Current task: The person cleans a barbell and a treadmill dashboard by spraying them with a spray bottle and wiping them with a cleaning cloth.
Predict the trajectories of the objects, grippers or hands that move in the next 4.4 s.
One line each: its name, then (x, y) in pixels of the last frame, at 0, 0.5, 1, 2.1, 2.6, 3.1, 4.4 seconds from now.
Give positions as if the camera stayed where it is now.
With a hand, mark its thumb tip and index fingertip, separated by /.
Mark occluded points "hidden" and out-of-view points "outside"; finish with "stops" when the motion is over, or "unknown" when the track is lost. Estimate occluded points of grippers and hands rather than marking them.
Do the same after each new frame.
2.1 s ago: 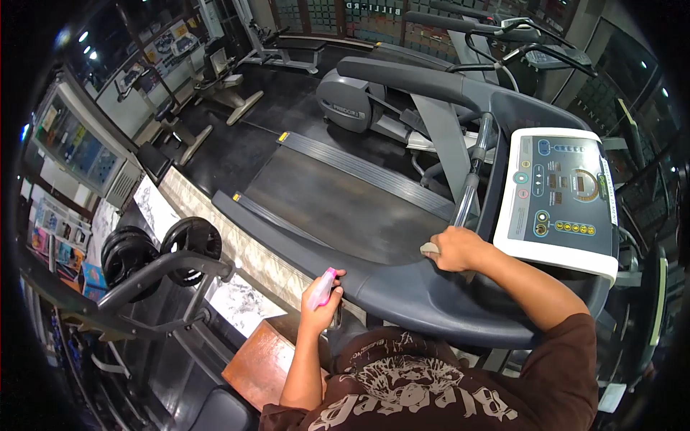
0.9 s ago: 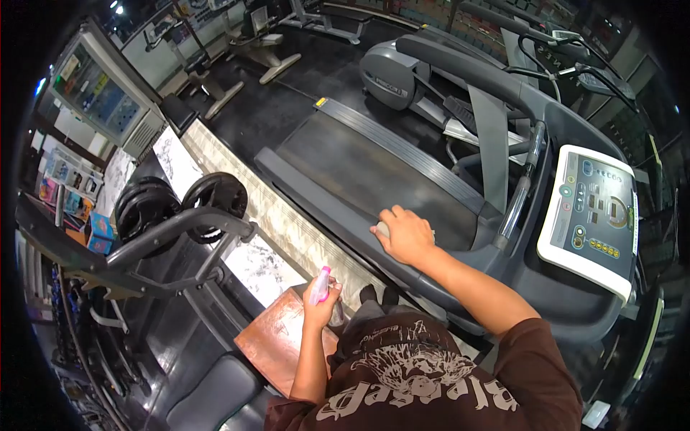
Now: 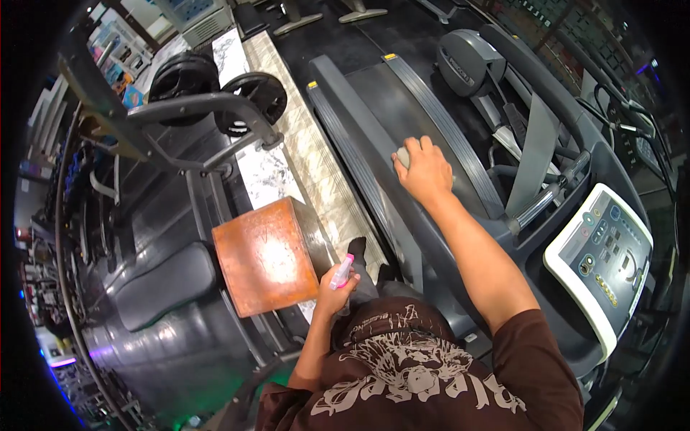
clear spray bottle with pink nozzle: (343, 274) (327, 311) (296, 305) (284, 319) (290, 315) (276, 316) (279, 328)
gray-beige cleaning cloth: (404, 157) (380, 169) (373, 164) (397, 253) (374, 202) (335, 211) (394, 253)
left hand: (357, 278)/(351, 271) (342, 307)/(337, 303) (309, 302)/(303, 298) (297, 314)/(292, 310) (306, 311)/(300, 306) (290, 310)/(285, 305) (294, 325)/(288, 322)
right hand: (397, 158)/(407, 148) (385, 177)/(380, 154) (361, 189)/(360, 173) (402, 276)/(405, 268) (378, 232)/(376, 218) (343, 226)/(342, 215) (392, 273)/(394, 265)

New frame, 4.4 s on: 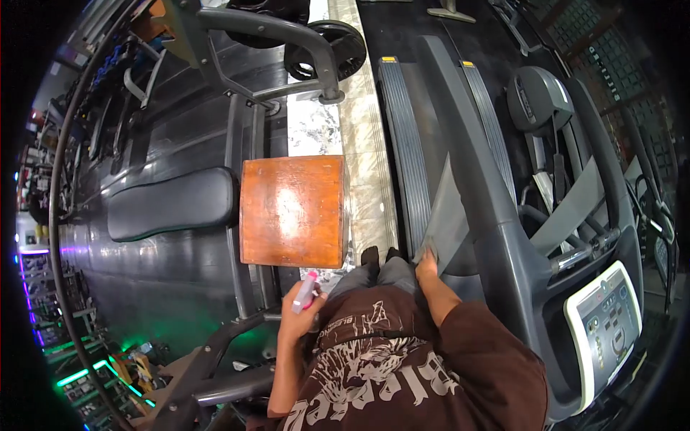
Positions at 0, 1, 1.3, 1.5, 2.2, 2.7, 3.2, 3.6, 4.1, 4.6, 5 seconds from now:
clear spray bottle with pink nozzle: (306, 294) (310, 272) (328, 270) (343, 268) (360, 268) (442, 282) (520, 357) (534, 391) (544, 398) (542, 395) (540, 393)
gray-beige cleaning cloth: (425, 251) (441, 272) (447, 248) (456, 235) (435, 280) (521, 328) (605, 402) (557, 413) (600, 401) (593, 424) (596, 403)
left hand: (324, 295)/(318, 290) (332, 275)/(326, 267) (348, 275)/(343, 266) (362, 275)/(356, 266) (381, 277)/(376, 265) (460, 296)/(460, 279) (523, 368)/(530, 356) (531, 402)/(541, 390) (546, 402)/(547, 393) (545, 397)/(549, 387) (542, 397)/(547, 388)
right hand: (417, 270)/(420, 262) (454, 260)/(449, 262) (457, 241)/(466, 235) (446, 248)/(465, 226) (438, 291)/(437, 272) (511, 353)/(534, 320) (597, 412)/(609, 406) outside/(554, 422) (585, 412)/(600, 402) outside/(593, 429) (579, 417)/(595, 402)

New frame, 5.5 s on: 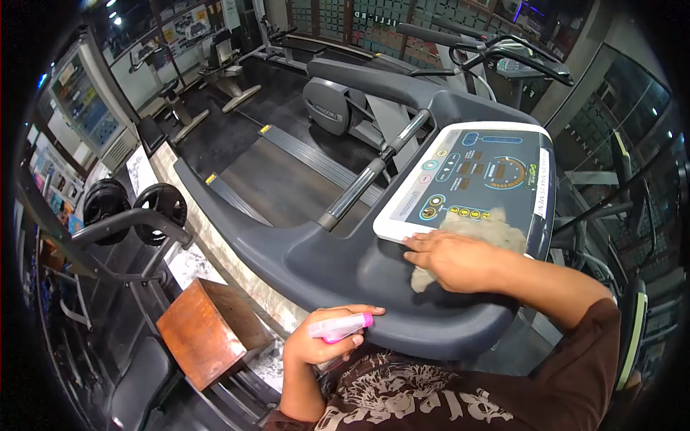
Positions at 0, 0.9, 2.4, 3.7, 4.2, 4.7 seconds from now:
clear spray bottle with pink nozzle: (340, 332) (333, 335) (342, 343) (372, 273) (361, 235) (367, 233)
gray-beige cleaning cloth: (474, 239) (366, 235) (543, 261) (566, 200) (561, 147) (547, 121)
left hand: (361, 337)/(364, 330) (356, 336)/(370, 319) (358, 341)/(366, 326) (360, 257)/(365, 232) (386, 226)/(384, 219) (391, 224)/(387, 213)
right hand: (438, 267)/(414, 252) (382, 239)/(383, 233) (543, 300)/(547, 274) (562, 208)/(569, 201) (560, 155)/(560, 150) (553, 127)/(554, 120)

